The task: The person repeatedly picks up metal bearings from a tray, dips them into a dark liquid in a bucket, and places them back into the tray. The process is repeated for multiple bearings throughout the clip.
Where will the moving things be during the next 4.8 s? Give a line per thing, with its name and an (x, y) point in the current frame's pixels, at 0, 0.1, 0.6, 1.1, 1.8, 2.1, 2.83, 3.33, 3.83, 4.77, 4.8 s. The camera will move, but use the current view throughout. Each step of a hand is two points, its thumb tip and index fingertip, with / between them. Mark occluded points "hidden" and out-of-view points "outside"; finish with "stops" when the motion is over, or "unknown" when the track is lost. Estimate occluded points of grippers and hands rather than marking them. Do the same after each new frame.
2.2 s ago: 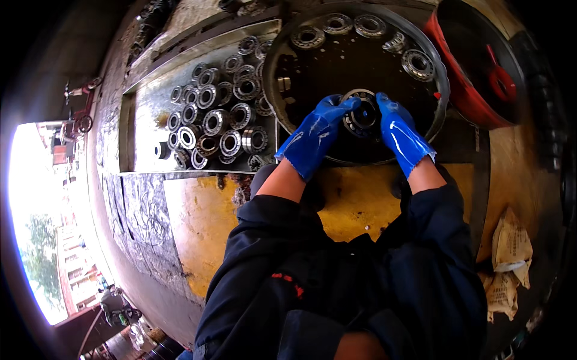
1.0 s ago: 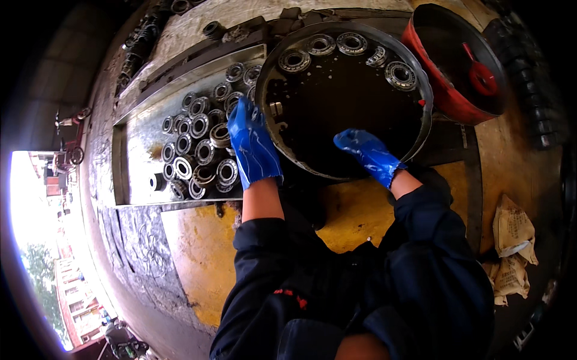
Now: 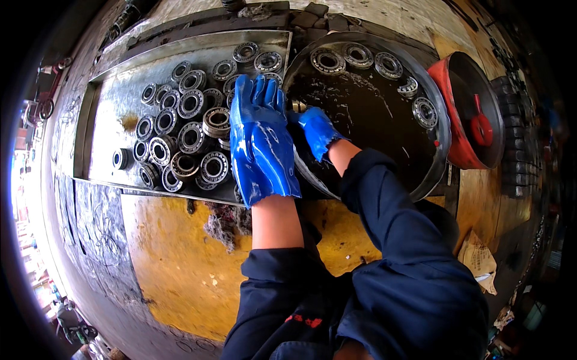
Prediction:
steel roller bearing: (297, 108) (305, 112) (361, 159) (366, 164) (372, 170) (381, 175) (387, 171) (388, 167) (370, 157) (394, 152) (388, 153)
right hand: (291, 115)/(297, 120) (297, 121)/(303, 123) (357, 161)/(364, 163) (372, 171)/(379, 163) (376, 174)/(376, 167) (384, 173)/(383, 170) (386, 175)/(386, 175) (382, 172)/(385, 169) (368, 163)/(369, 162) (383, 160)/(384, 159) (382, 159)/(383, 158)

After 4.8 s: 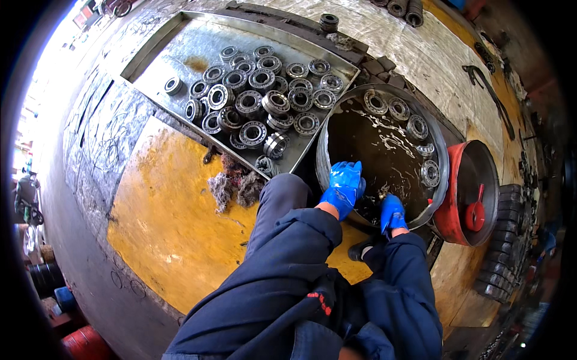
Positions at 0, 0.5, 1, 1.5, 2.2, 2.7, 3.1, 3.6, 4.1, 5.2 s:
steel roller bearing: (384, 195) (375, 194) hidden hidden (369, 201) (369, 201) (369, 193) hidden hidden (371, 200)

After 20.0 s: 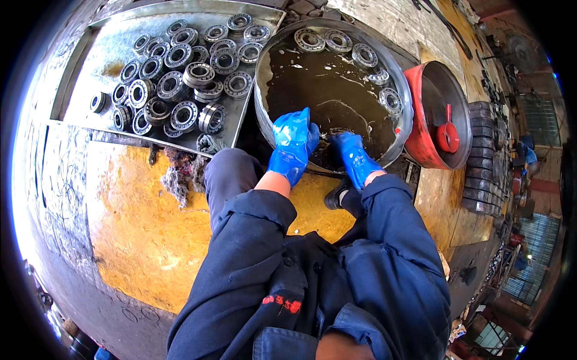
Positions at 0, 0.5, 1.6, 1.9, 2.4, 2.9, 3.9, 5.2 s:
steel roller bearing: (333, 138) (331, 138) (352, 120) (356, 115) (361, 110) (343, 112) (336, 113) (343, 114)
left hand: (313, 123)/(309, 112) (312, 124)/(307, 110) (305, 122)/(303, 110) (300, 123)/(298, 112) (294, 120)/(287, 111) (303, 79)/(313, 103) (331, 92)/(320, 90) (341, 100)/(332, 96)
right hand: (331, 143)/(334, 141) (333, 146)/(334, 142) (365, 124)/(361, 127) (371, 122)/(365, 122) (375, 118)/(371, 114) (358, 122)/(350, 119) (364, 106)/(353, 108) (373, 108)/(358, 109)

